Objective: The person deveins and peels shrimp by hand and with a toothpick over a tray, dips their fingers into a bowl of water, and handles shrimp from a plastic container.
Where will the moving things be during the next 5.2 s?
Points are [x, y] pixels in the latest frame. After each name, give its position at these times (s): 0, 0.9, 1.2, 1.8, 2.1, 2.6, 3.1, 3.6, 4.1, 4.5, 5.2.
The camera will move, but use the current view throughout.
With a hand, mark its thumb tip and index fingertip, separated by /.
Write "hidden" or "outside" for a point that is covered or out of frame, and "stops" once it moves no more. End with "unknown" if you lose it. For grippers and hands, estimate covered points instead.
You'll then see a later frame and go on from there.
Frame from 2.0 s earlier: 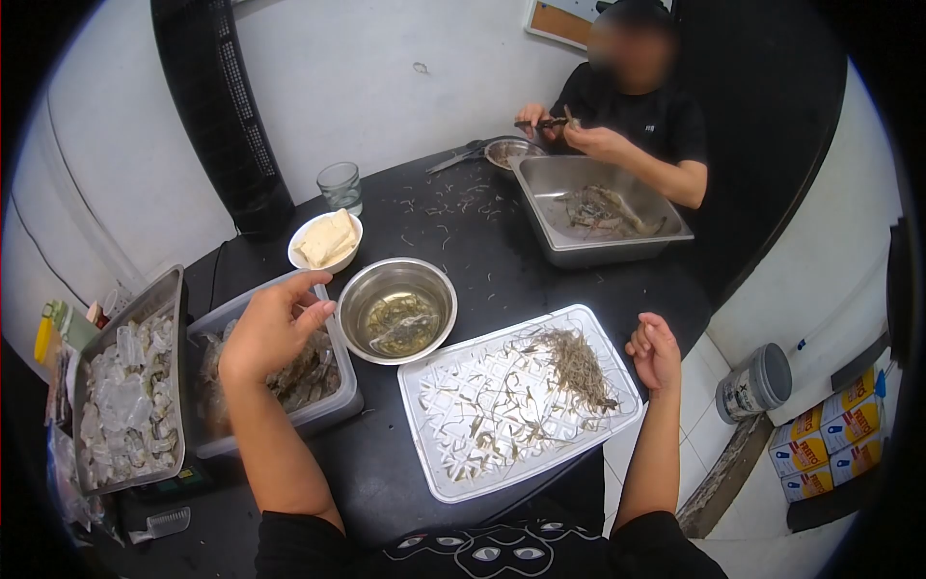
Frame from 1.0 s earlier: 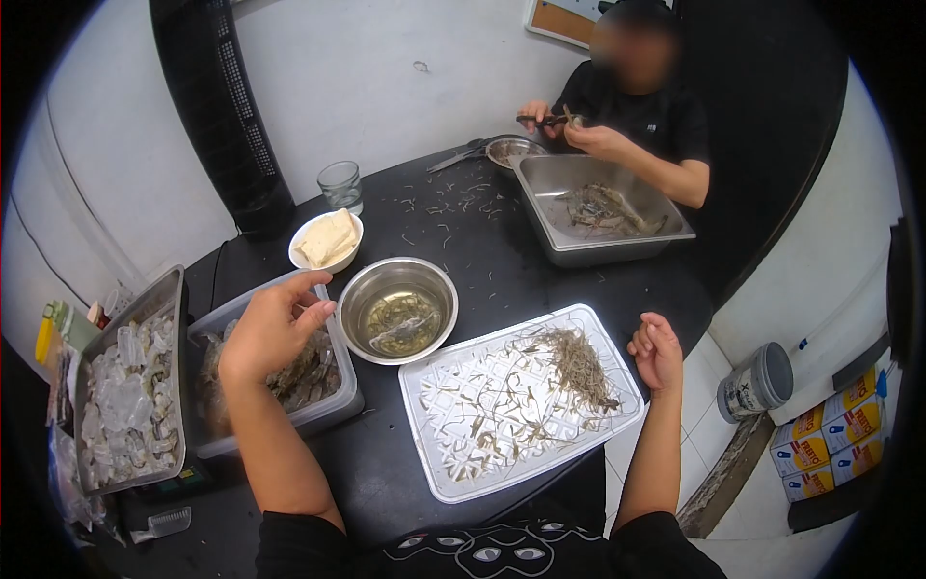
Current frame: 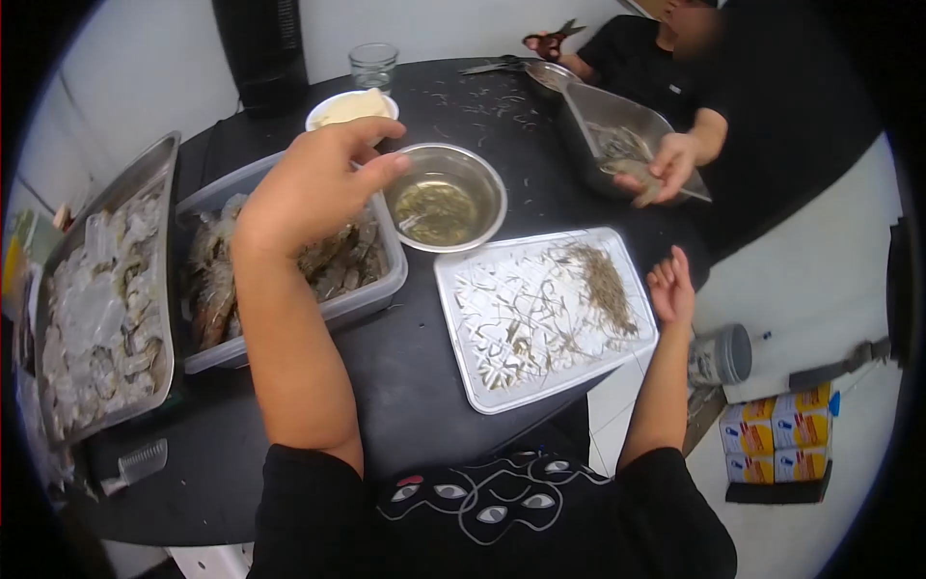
raw grey shrimp: hidden [563, 356] [561, 335] [544, 288] [534, 287] [528, 298] [538, 305] [540, 308] [536, 298] stops
left hand: [396, 161]/[393, 135] [529, 353]/[551, 346] [538, 345]/[551, 330] [558, 294]/[540, 282] [559, 289]/[558, 282] [550, 301]/[541, 293] [551, 303]/[544, 294] [549, 306]/[544, 295] [545, 300]/[537, 292] [541, 296]/[534, 287] [546, 296]/[537, 294]
right hand: [677, 262]/[674, 247] [676, 264]/[671, 251] [677, 267]/[671, 256] [577, 287]/[562, 272] [574, 287]/[559, 270] [584, 318]/[578, 290] [580, 319]/[571, 291] [574, 321]/[568, 292] [564, 299]/[559, 276] [555, 288]/[548, 272] [560, 296]/[555, 277]

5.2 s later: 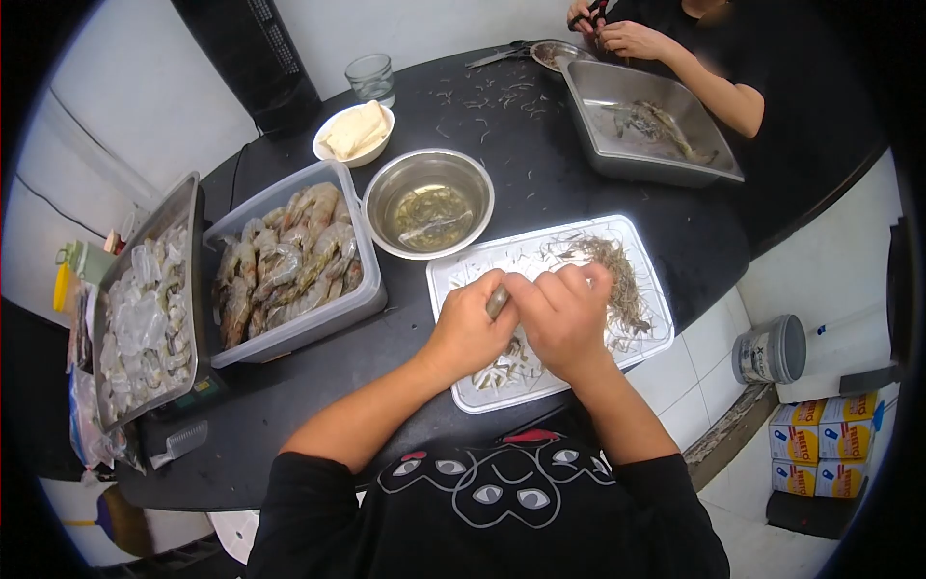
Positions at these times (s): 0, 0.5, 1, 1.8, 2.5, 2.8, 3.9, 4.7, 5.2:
raw grey shrimp: [498, 301] [495, 299] [502, 293] [508, 294] [276, 220] [232, 234] [189, 234] [262, 276] [270, 269]
left hand: [517, 300]/[509, 297] [520, 291]/[521, 286] [522, 299]/[530, 285] [531, 304]/[534, 294] [291, 220]/[283, 212] [247, 219]/[246, 221] [189, 244]/[181, 218] [250, 313]/[252, 295] [269, 306]/[270, 296]
right hand: [526, 301]/[515, 282] [523, 291]/[511, 279] [537, 279]/[525, 265] [536, 188]/[521, 184] [438, 180]/[437, 181] [454, 183]/[441, 185] [610, 231]/[601, 227] [670, 250]/[662, 242] [679, 257]/[671, 249]

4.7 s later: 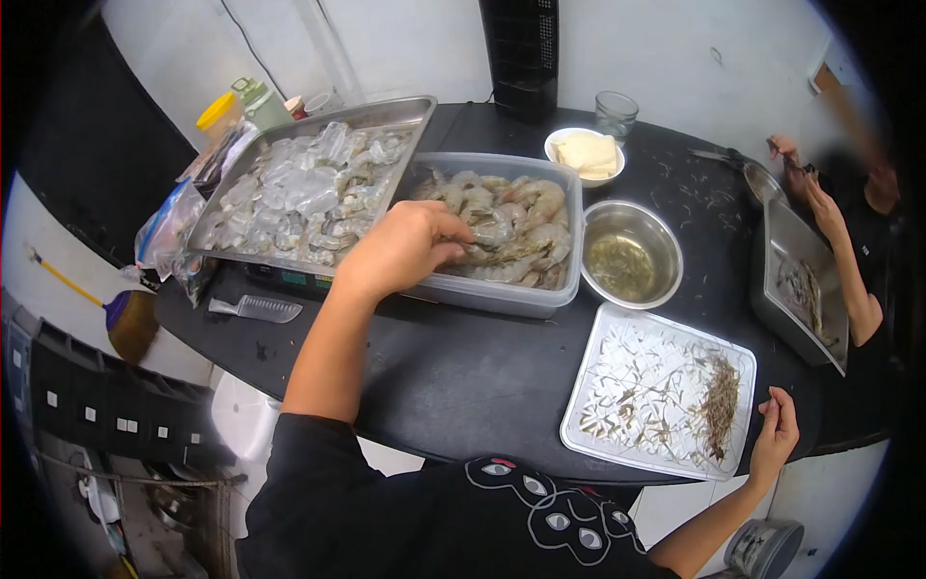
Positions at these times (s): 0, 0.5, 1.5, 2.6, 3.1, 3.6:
left hand: [452, 251]/[465, 238] [468, 256]/[474, 249] [459, 237]/[463, 231] [621, 315]/[632, 304] [746, 274]/[757, 259] [477, 60]/[485, 29]
right hand: [774, 402]/[773, 392] [777, 412]/[774, 402] [779, 418]/[781, 405] [783, 421]/[785, 411] [782, 420]/[783, 409] [776, 416]/[775, 406]

